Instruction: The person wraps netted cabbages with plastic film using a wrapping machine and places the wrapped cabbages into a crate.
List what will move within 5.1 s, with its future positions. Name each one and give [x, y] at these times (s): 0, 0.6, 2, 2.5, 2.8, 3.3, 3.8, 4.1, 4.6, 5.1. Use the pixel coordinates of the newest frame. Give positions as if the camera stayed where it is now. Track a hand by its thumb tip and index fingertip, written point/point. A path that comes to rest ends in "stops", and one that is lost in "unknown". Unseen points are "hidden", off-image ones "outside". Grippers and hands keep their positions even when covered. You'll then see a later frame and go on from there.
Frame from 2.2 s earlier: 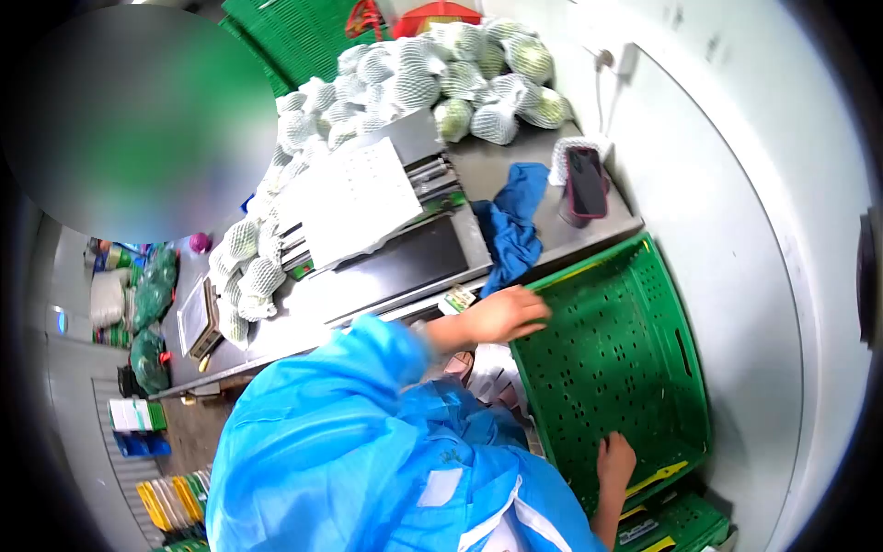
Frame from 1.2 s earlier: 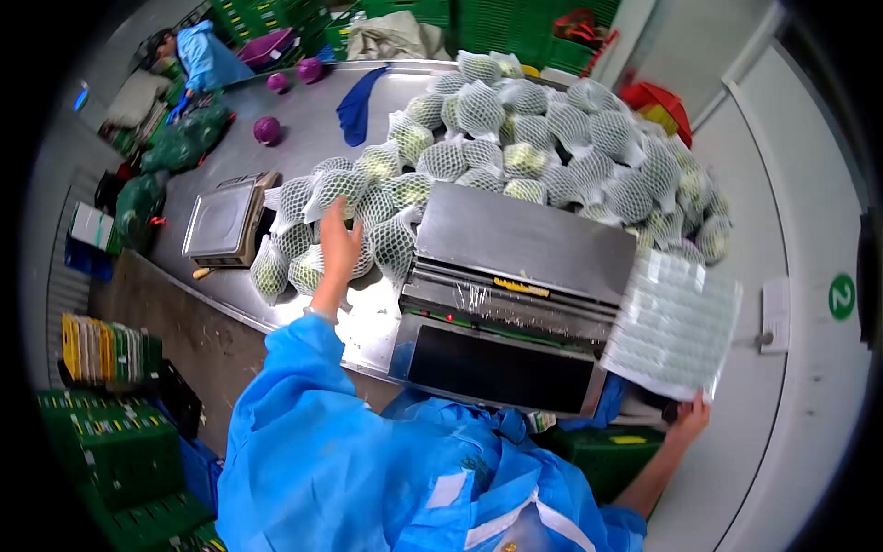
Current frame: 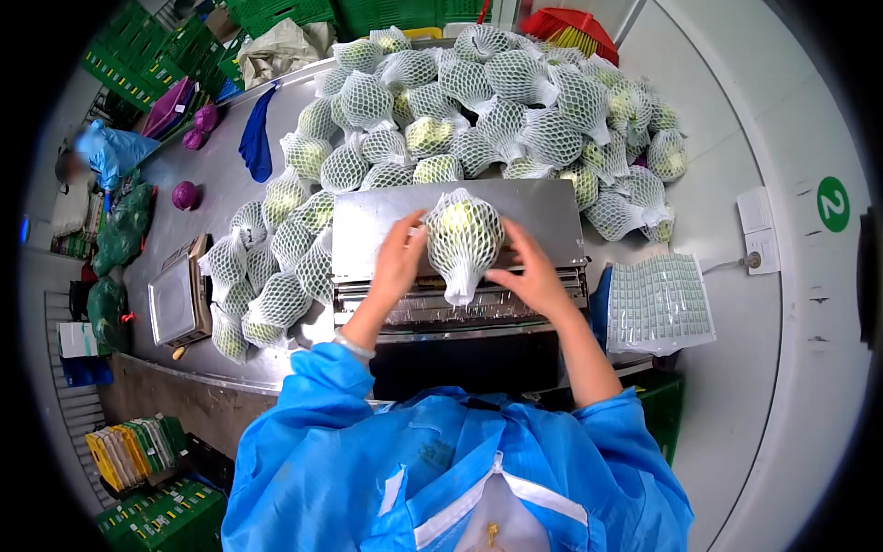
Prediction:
netted cabbage: [464, 239] [460, 231] [483, 374] [472, 379] [477, 480] [562, 509] [656, 436] [643, 396] hidden hidden
netted cabbage: [225, 259] [225, 259] [225, 259] [225, 259] [225, 259] hidden hidden hidden [217, 263] [305, 200]
left hand: [418, 233]/[413, 217] [371, 306]/[369, 318] [423, 371]/[432, 389] [456, 381]/[452, 374] [493, 423]/[482, 421] [594, 437]/[593, 449] [643, 442]/[643, 416] [562, 405]/[561, 393] [242, 273]/[208, 246] [285, 214]/[299, 206]
right hand: [497, 272]/[515, 221] [566, 304]/[569, 314] [524, 359]/[519, 378] [502, 363]/[501, 370] [498, 438]/[490, 437] [598, 515]/[607, 481] [658, 448]/[661, 432] [642, 385]/[656, 391] [647, 405]/[662, 395] [442, 304]/[448, 265]

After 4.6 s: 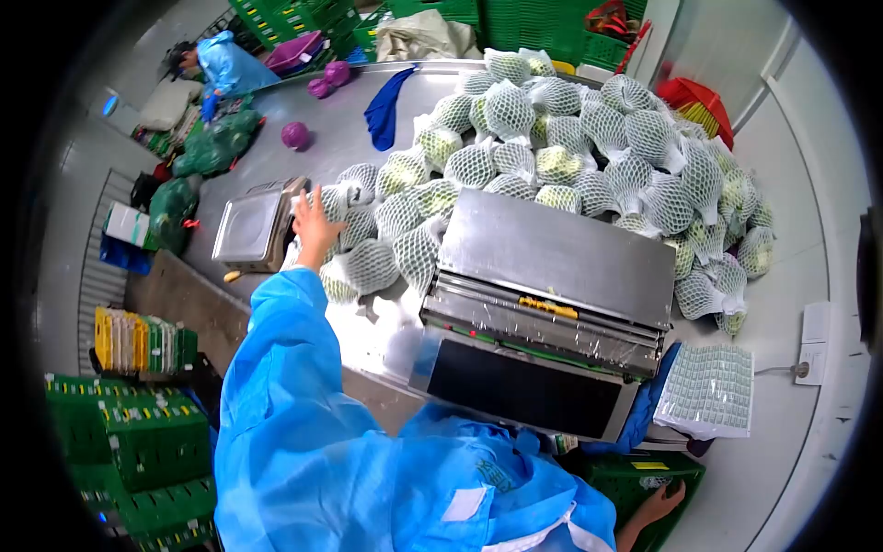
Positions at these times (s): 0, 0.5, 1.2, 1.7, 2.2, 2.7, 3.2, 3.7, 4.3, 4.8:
netted cabbage: [323, 207] [457, 176] [621, 252] [621, 252] [586, 268] [539, 399] [533, 410] [528, 482] outside [646, 520]
left hand: [342, 227]/[319, 188] [422, 186]/[434, 185] [469, 275]/[455, 276] [529, 195]/[530, 206] [568, 279]/[562, 236] [534, 359]/[529, 380] [484, 370]/[476, 380] [547, 438]/[543, 432] [621, 501]/[617, 504] [655, 499]/[647, 497]
right hand: [667, 484]/[683, 479] [554, 320]/[571, 287] [647, 349]/[664, 345] [727, 308]/[717, 304] [604, 279]/[610, 269] [577, 402]/[564, 420] [589, 414]/[581, 431] [550, 445]/[538, 446] outside/[635, 549] [632, 543]/[662, 523]

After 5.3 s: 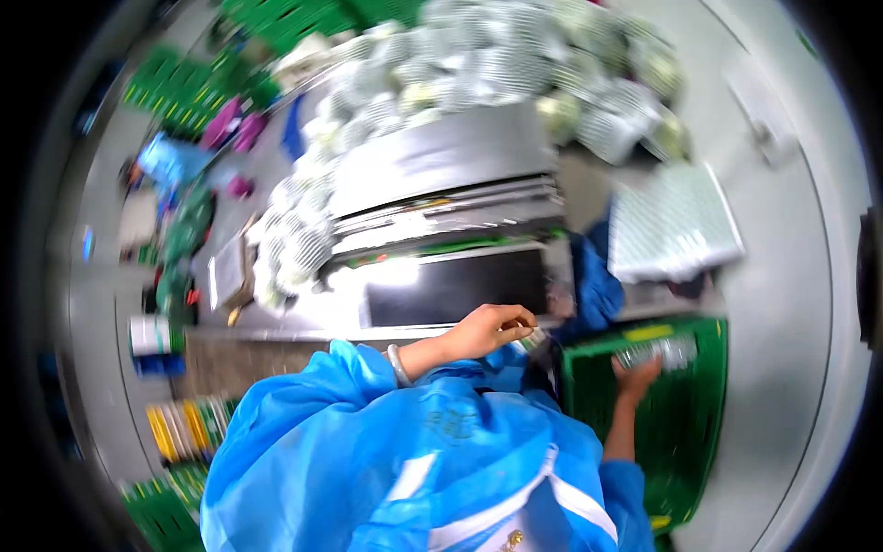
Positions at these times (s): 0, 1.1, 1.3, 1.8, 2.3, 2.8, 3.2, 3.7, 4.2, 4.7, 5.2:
netted cabbage: hidden [333, 175] [403, 153] [420, 154] [420, 154] [416, 157] [410, 266] [443, 292] [408, 355] [419, 398] [572, 398]
left hand: [526, 328]/[530, 321] [297, 182]/[326, 173] [370, 154]/[386, 157] [354, 223]/[348, 227] [299, 142]/[306, 152] [403, 195]/[398, 143] [381, 239]/[407, 270] [389, 279]/[388, 293] [406, 301]/[404, 304] [466, 379]/[479, 371] [559, 368]/[571, 373]
right hand: [617, 361]/[659, 352] [348, 209]/[360, 162] [394, 168]/[417, 123] [511, 200]/[533, 192] [467, 96]/[463, 96] [431, 148]/[450, 151] [427, 269]/[451, 280] [511, 273]/[514, 295] [409, 314]/[410, 325] [452, 387]/[460, 378] [606, 425]/[617, 399]

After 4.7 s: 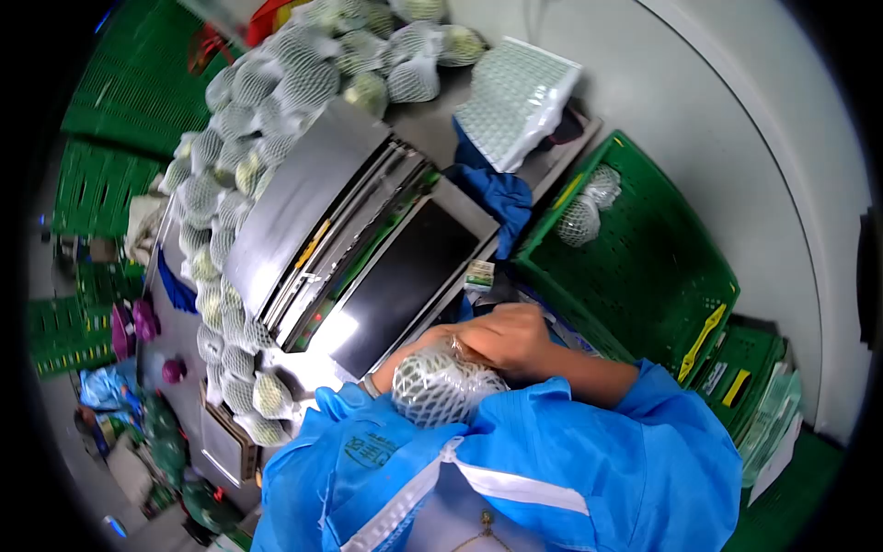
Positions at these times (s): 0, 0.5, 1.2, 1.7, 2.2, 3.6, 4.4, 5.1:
netted cabbage: [444, 385] [563, 276] [558, 249] hidden hidden hidden hidden [555, 255]
netted cabbage: [272, 395] [272, 395] [272, 395] [271, 394] [227, 271] [286, 209] [372, 294] [400, 292]
left hand: [464, 334]/[469, 320] [526, 264]/[539, 263] [455, 289]/[452, 274] [269, 396]/[265, 413] [225, 286]/[213, 289] [255, 220]/[256, 222] [333, 306]/[370, 307] [371, 296]/[365, 299]
right hand: [459, 349]/[458, 337] [605, 269]/[593, 246] [554, 257]/[555, 236] [491, 233]/[487, 226] [263, 285]/[244, 243] [287, 174]/[299, 168] [393, 271]/[414, 269] [415, 252]/[424, 253]

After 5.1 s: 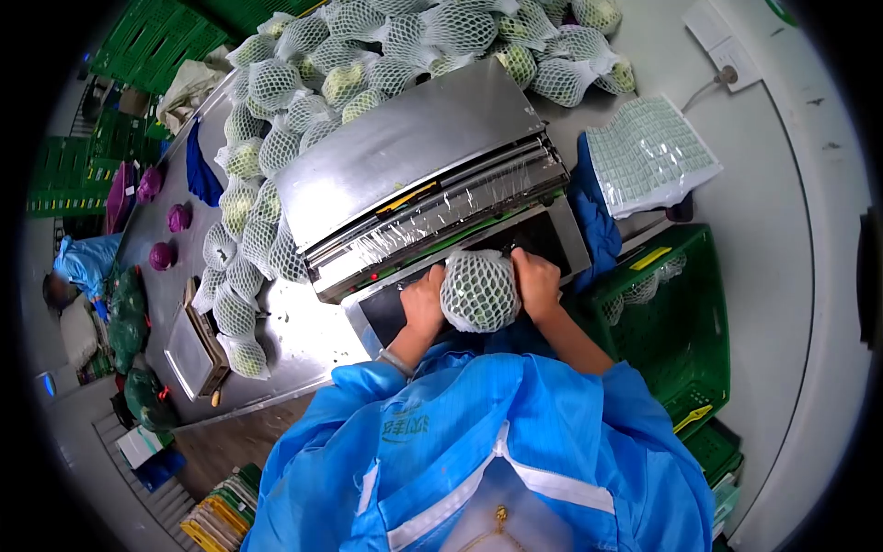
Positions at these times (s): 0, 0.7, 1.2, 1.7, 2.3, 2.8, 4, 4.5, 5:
netted cabbage: [480, 290] [583, 436] [682, 369] [700, 305] hidden hidden hidden hidden hidden
netted cabbage: [244, 357] [244, 357] [244, 357] [244, 357] [244, 357] [238, 352] [389, 126] [389, 126] [405, 152]
left hand: [449, 281]/[441, 283] [574, 344]/[570, 358] [650, 331]/[643, 324] [679, 294]/[675, 273] [269, 303]/[243, 303] [242, 354]/[229, 358] [361, 246]/[353, 252] [282, 127]/[294, 130] [391, 159]/[385, 147]
right hand: [515, 259]/[521, 263] [575, 402]/[569, 389] [662, 385]/[660, 347] [683, 305]/[701, 306] [670, 284]/[684, 270] [520, 271]/[508, 264] [512, 178]/[529, 172] [443, 44]/[448, 50] [440, 134]/[449, 146]

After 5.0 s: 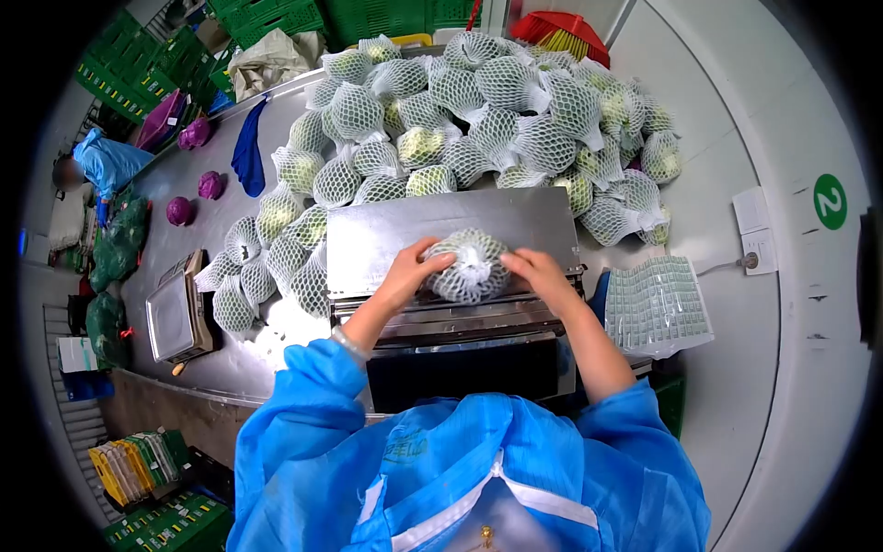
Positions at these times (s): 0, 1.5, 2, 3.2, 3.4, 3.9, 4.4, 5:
netted cabbage: [468, 266] [453, 496] [540, 509] [606, 448] [606, 448] hidden hidden hidden
netted cabbage: [233, 306] [233, 306] [233, 306] [233, 306] [233, 306] [232, 301] [224, 300] [453, 251]
left hand: [455, 268]/[447, 245] [499, 439]/[495, 443] [567, 465]/[564, 475] [539, 498]/[529, 490] [517, 492]/[506, 483] [239, 313]/[211, 312] [202, 310]/[213, 297] [429, 276]/[406, 233]
right hand: [503, 264]/[502, 270] [478, 475]/[467, 470] [579, 541]/[589, 498] [541, 496]/[536, 485] [506, 465]/[506, 461] [499, 432]/[491, 423] [455, 404]/[451, 397] [462, 288]/[460, 226]

